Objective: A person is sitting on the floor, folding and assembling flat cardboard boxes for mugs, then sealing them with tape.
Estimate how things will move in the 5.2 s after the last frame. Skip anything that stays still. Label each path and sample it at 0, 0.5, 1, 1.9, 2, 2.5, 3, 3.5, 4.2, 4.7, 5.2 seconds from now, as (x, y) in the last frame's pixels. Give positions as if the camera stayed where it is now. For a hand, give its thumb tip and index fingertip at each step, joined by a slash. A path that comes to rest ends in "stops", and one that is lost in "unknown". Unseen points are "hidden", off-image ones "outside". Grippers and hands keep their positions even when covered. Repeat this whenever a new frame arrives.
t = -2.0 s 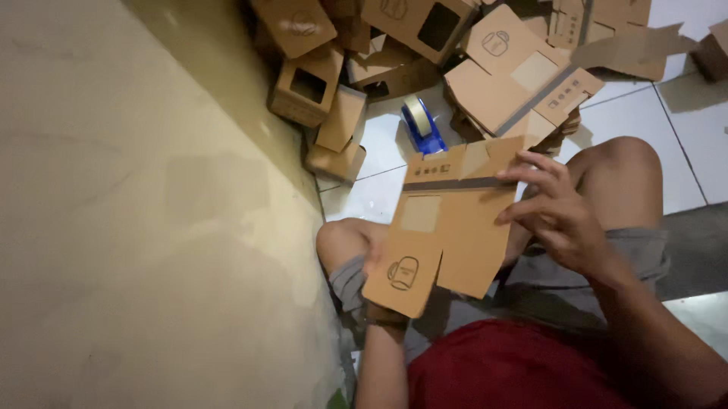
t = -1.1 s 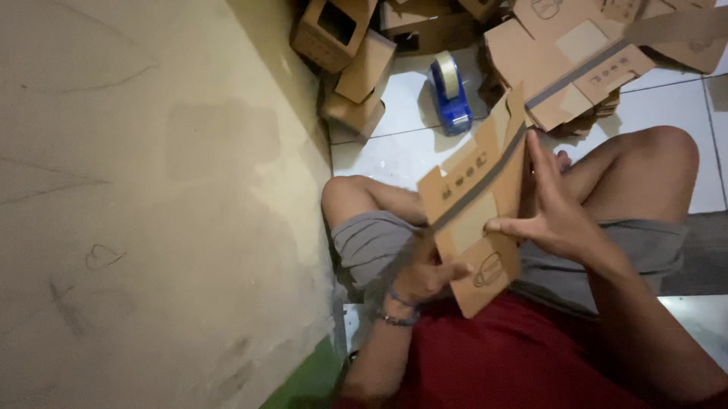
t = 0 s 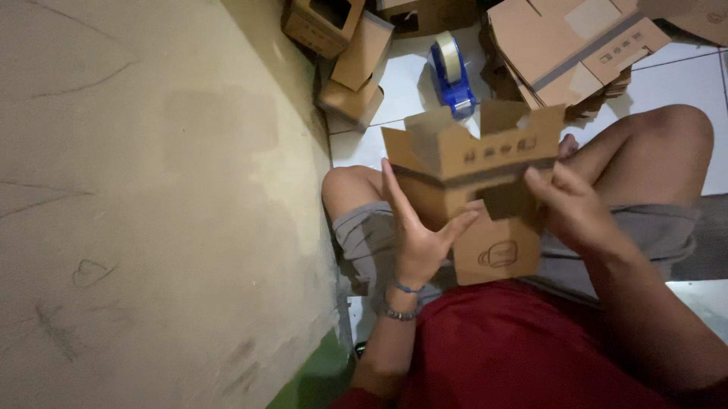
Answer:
brown cardboard mug box: (478, 182) (515, 222) (515, 239) (516, 212) (485, 191) (479, 198) (484, 204) (460, 199) (474, 191) (472, 157) (477, 182)
left hand: (471, 220)/(386, 169) (479, 233)/(433, 167) (455, 230)/(453, 205) (469, 219)/(443, 173) (462, 212)/(423, 165) (481, 235)/(431, 166) (486, 241)/(447, 166) (464, 224)/(424, 166) (452, 216)/(449, 224) (466, 198)/(452, 172) (486, 232)/(489, 202)
right hand: (536, 178)/(517, 172) (608, 186)/(549, 164) (587, 179)/(546, 172) (600, 153)/(589, 156) (603, 162)/(598, 146) (509, 225)/(497, 185) (516, 195)/(509, 182) (486, 235)/(475, 220) (515, 215)/(514, 197) (482, 207)/(488, 196) (543, 198)/(512, 149)

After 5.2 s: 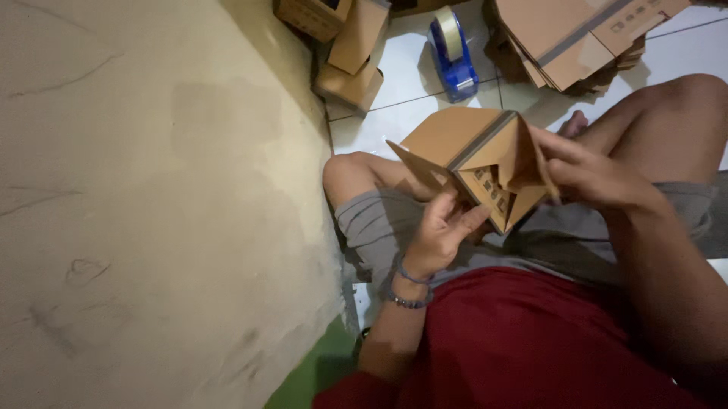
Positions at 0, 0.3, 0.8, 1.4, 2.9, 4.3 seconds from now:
brown cardboard mug box: (478, 165) (471, 159) (470, 159) (453, 157) (405, 129) (447, 143)
left hand: (486, 217)/(490, 186) (497, 211)/(497, 185) (487, 215)/(488, 188) (465, 199)/(470, 179) (388, 151)/(389, 133) (434, 171)/(436, 146)
right hand: (547, 180)/(514, 128) (514, 163)/(502, 134) (502, 178)/(499, 117) (479, 160)/(472, 115) (476, 88)/(478, 93) (542, 148)/(541, 107)

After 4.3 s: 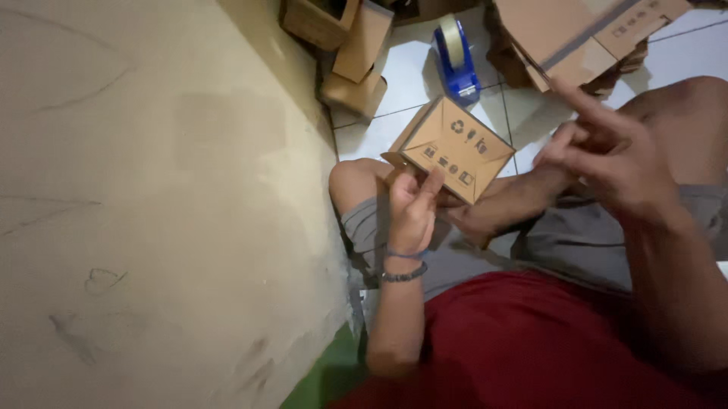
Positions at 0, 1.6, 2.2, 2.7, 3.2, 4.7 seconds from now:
brown cardboard mug box: (586, 28) (586, 28) (586, 28) (586, 28) (582, 17) (472, 204)
left hand: (439, 177)/(440, 154) (479, 220)/(478, 213) (469, 200)/(476, 182) (473, 203)/(477, 192) (475, 198)/(477, 190) (442, 215)/(453, 179)
right hand: (546, 153)/(544, 113) (507, 180)/(519, 141) unknown

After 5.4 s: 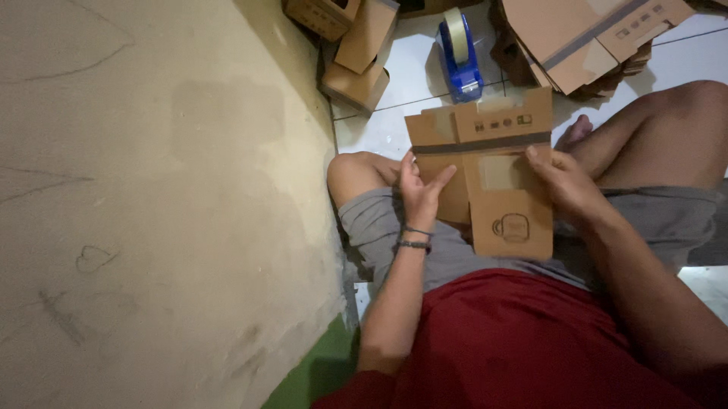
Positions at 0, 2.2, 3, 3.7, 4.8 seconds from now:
brown cardboard mug box: (487, 170) (534, 209) (487, 173) (478, 191) (502, 128)
left hand: (450, 176)/(412, 158) (491, 199)/(441, 153) (488, 224)/(434, 143) (476, 221)/(431, 148) (489, 189)/(475, 162)
right hand: (530, 159)/(516, 168) (611, 132)/(574, 146) (514, 212)/(501, 159) (505, 219)/(488, 184) (513, 178)/(510, 172)

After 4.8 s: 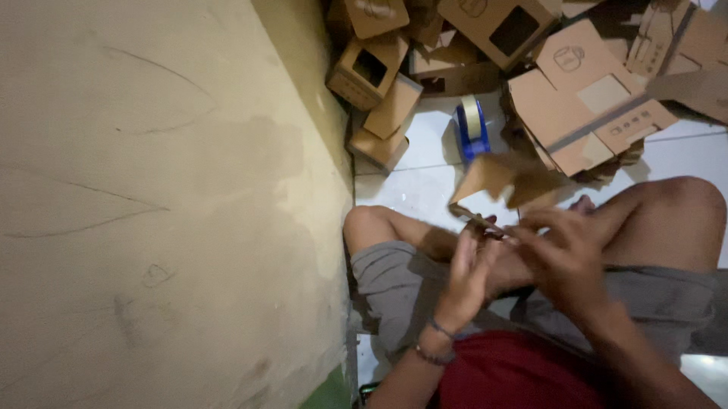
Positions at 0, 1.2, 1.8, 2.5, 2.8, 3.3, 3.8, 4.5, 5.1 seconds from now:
brown cardboard mug box: (506, 199) (484, 217) (475, 233) (480, 260) (392, 241) (378, 263) (317, 105) (308, 67) (319, 88)
blue tape dispenser: (472, 128) (472, 128) (472, 128) (472, 128) (472, 128) (472, 128) (472, 128) (477, 132) (645, 274)
left hand: (495, 249)/(483, 224) (505, 273)/(502, 256) (498, 289)/(496, 260) (497, 313)/(499, 288) (418, 292)/(411, 265) (394, 317)/(361, 280) (392, 220)/(361, 158) (350, 147)/(344, 109) (341, 155)/(327, 120)
right hand: (517, 241)/(514, 236) (514, 239)/(520, 196) (498, 253)/(505, 197) (527, 265)/(502, 222) (593, 241)/(573, 226) outside (558, 199)/(551, 170) (473, 178)/(498, 168) (656, 333)/(678, 300)

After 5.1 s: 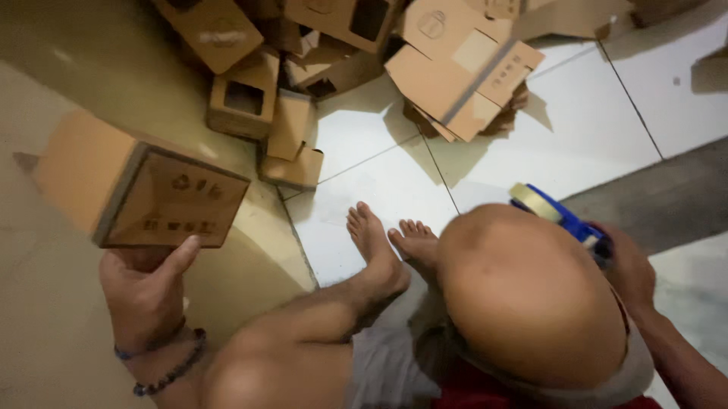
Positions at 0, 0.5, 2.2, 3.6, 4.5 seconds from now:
brown cardboard mug box: (142, 184) (194, 176) (415, 71) (404, 178) (335, 161)
blue tape dispenser: (557, 218) (561, 196) hidden (523, 67) (407, 157)
left hand: (199, 241)/(172, 208) (233, 227)/(202, 189) (412, 110)/(418, 72) (416, 207)/(416, 188) (346, 176)/(335, 164)
right hand: (585, 266)/(594, 229) (412, 226)/(422, 212) (498, 30)/(442, 45) (515, 89)/(548, 85) (418, 186)/(448, 169)

